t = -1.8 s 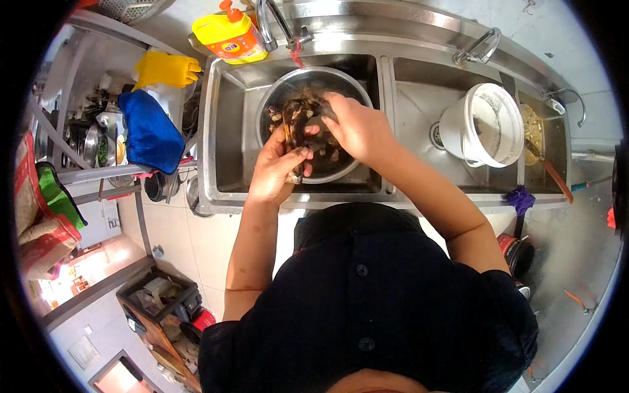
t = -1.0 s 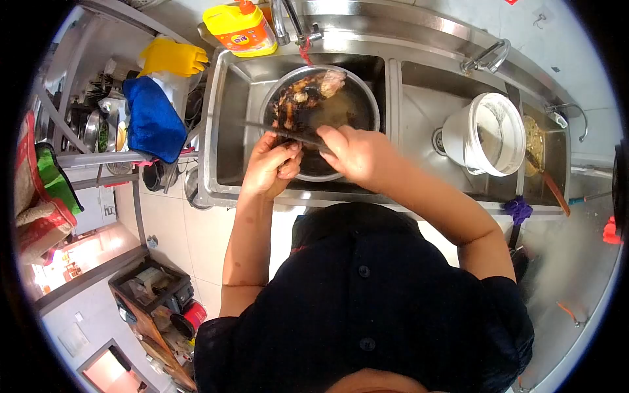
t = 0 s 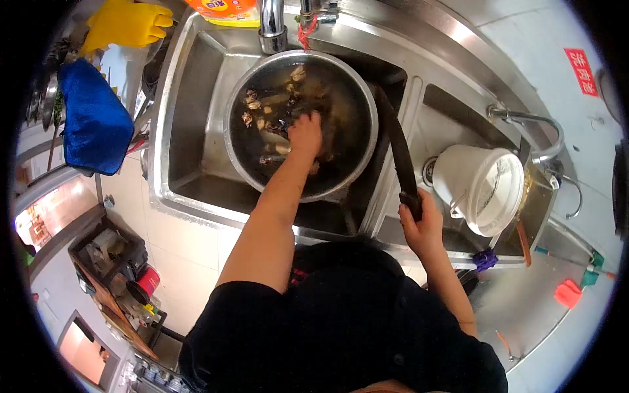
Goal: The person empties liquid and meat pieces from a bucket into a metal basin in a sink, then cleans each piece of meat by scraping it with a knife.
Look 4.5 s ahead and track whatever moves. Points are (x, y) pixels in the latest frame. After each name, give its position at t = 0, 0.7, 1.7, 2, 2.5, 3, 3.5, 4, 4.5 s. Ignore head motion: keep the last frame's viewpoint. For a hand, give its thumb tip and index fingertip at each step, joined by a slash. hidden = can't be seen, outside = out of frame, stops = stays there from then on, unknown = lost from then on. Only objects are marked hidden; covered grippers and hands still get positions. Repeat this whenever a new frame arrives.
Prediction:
large dark knife: (399, 149) (364, 133) (379, 126) (355, 124) (267, 174) (296, 173) (264, 215) (309, 144) (305, 169)
charred bony meat piece: (303, 106) (314, 138) hidden hidden hidden hidden hidden hidden hidden
charred bony meat piece: hidden hidden hidden (278, 108) (265, 142) (269, 151) (279, 160) (275, 170) (270, 158)
left hand: (311, 129)/(311, 116) (305, 156)/(307, 142) (264, 103)/(267, 94) (276, 127)/(269, 110) (268, 184)/(254, 166) (267, 193)/(248, 174) (250, 208)/(255, 176) (207, 204)/(263, 173) (213, 173)/(262, 179)
right hand: (400, 207)/(410, 190) (383, 183)/(388, 162) (381, 172)/(387, 162) (363, 176)/(370, 161) (311, 208)/(312, 184) (326, 228)/(334, 202) (319, 245)/(326, 216) (345, 232)/(362, 197) (345, 239)/(364, 205)

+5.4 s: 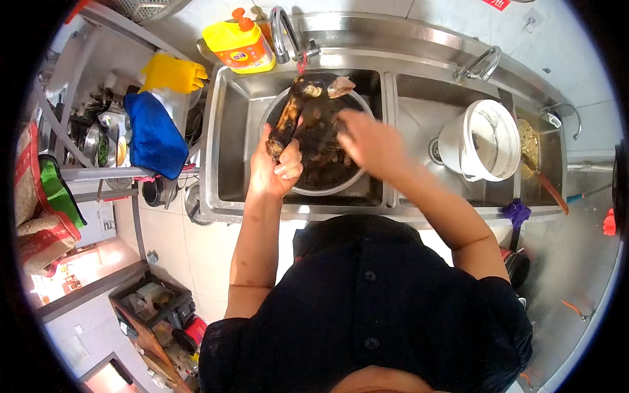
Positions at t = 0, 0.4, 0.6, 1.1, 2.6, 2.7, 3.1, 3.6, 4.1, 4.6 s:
large dark knife: (313, 104) (306, 91) (297, 139) (305, 134) (290, 131) (313, 111) (313, 107) (280, 134) (310, 96) (309, 107)
charred bony meat piece: (292, 110) (291, 107) (290, 104) (291, 104) (303, 112) (299, 116) (300, 116) (298, 113) (296, 120) (299, 124)
left hand: (266, 124)/(295, 121) (258, 124)/(283, 122) (253, 124)/(278, 122) (255, 121)/(293, 119) (275, 125)/(304, 142) (271, 127)/(302, 141) (287, 135)/(299, 130) (288, 136)/(295, 129) (260, 121)/(305, 140) (267, 120)/(316, 126)
right hand: (342, 141)/(344, 117) (338, 135)/(342, 111) (332, 149)/(333, 125) (336, 148)/(337, 125) (323, 163)/(327, 136) (332, 143)/(339, 119) (338, 140)/(344, 119) (331, 159)/(333, 135) (332, 139)/(338, 115) (333, 142)/(337, 118)

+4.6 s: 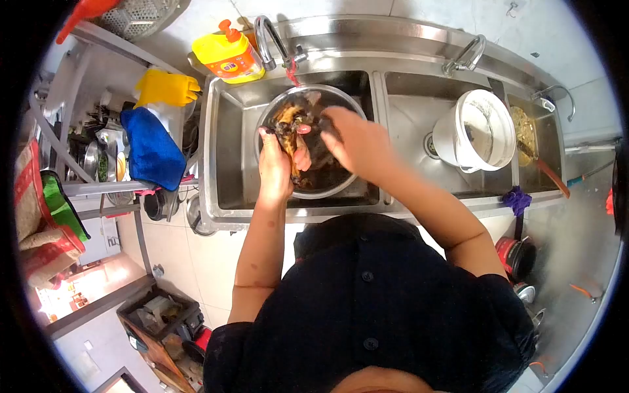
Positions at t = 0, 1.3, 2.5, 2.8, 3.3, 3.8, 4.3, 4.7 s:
large dark knife: (297, 110) (310, 113) (356, 106) (363, 112) (350, 118) (301, 126) (292, 114) (292, 132)
charred bony meat piece: (288, 128) (267, 127) hidden hidden hidden hidden hidden hidden
charred bony meat piece: hidden hidden hidden hidden hidden (287, 132) (280, 119) (286, 110)
left hand: (257, 126)/(305, 129) (289, 141)/(281, 138) (317, 177)/(316, 176) (310, 148)/(307, 140) (315, 143)/(308, 139) (291, 152)/(287, 142) (279, 147)/(271, 130) (282, 146)/(276, 124)
right hand: (322, 143)/(325, 119) (335, 143)/(338, 124) (373, 144)/(377, 131) (378, 143)/(382, 130) (365, 143)/(369, 131) (329, 143)/(327, 127) (311, 137)/(314, 121) (322, 148)/(321, 129)

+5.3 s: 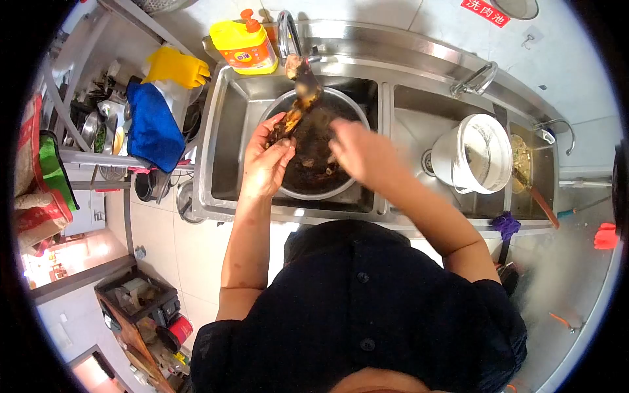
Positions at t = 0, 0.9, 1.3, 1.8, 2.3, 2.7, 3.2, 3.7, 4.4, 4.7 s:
large dark knife: (313, 118) (311, 110) (289, 131) (313, 115) (274, 132) (303, 132) (375, 60) (377, 73) (317, 114) (290, 118)
charred bony meat piece: (300, 106) (299, 107) (301, 102) (300, 109) (301, 106) (300, 104) (297, 108) (319, 109) (305, 103) (304, 97)
left hand: (286, 141)/(282, 115) (261, 126)/(283, 114) (261, 126)/(283, 112) (256, 124)/(282, 121) (256, 124)/(279, 121) (267, 127)/(283, 130) (269, 130)/(280, 133) (280, 124)/(300, 135) (271, 123)/(285, 138) (271, 122)/(286, 134)
right hand: (333, 146)/(336, 130) (328, 146)/(335, 132) (318, 157)/(323, 136) (329, 147)/(334, 125) (314, 160)/(322, 147) (329, 152)/(332, 131) (363, 102)/(371, 93) (366, 107)/(373, 103) (332, 140)/(340, 130) (327, 151)/(331, 135)

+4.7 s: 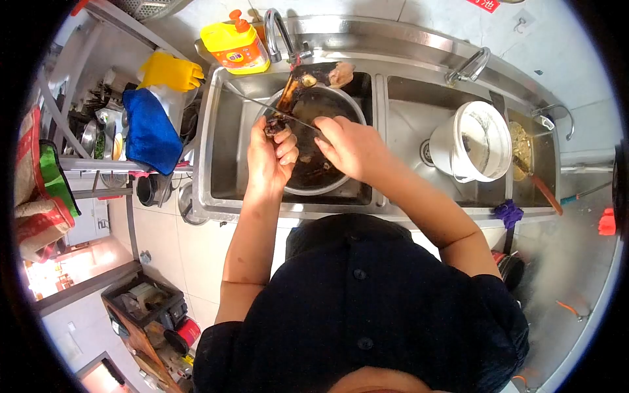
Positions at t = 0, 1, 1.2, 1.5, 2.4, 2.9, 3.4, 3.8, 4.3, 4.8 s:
large dark knife: (280, 112) (310, 65) (308, 78) (308, 77) (299, 124) (308, 103) (295, 138) (310, 111) (287, 129) (303, 98)
charred bony meat piece: (293, 91) (286, 105) (288, 112) (292, 113) (289, 113) (295, 117) (297, 121) (298, 120) (287, 111) (289, 120)
left hand: (262, 118)/(277, 129) (287, 129)/(297, 125) (269, 123)/(299, 126) (265, 119)/(295, 134) (285, 135)/(287, 133) (305, 144)/(286, 130) (304, 148)/(282, 126) (305, 144)/(280, 125) (297, 134)/(278, 125) (298, 145)/(283, 131)
right hand: (319, 143)/(321, 127) (337, 108)/(342, 95) (326, 113)/(335, 105) (328, 116)/(338, 111) (322, 140)/(333, 134) (328, 128)/(337, 121) (330, 142)/(337, 136) (333, 134)/(339, 128) (324, 151)/(333, 144) (327, 127)/(340, 121)

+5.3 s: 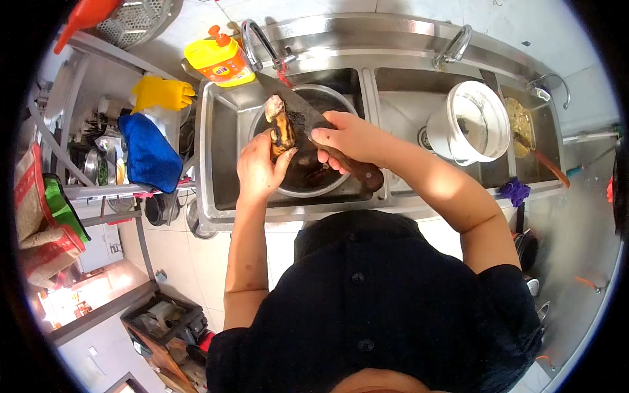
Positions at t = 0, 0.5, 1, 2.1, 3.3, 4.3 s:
large dark knife: (298, 110) (297, 112) (295, 115) (299, 97) (284, 119) (269, 116)
charred bony meat piece: (280, 126) (280, 126) (273, 124) (265, 117) (276, 117) (272, 129)
left hand: (292, 149)/(276, 139) (293, 148)/(277, 137) (290, 143)/(272, 132) (255, 126)/(263, 123) (274, 128)/(278, 120) (256, 127)/(274, 133)
right hand: (312, 135)/(322, 141) (313, 140)/(324, 140) (304, 139)/(314, 144) (326, 123)/(333, 113) (311, 136)/(317, 126) (310, 140)/(314, 130)

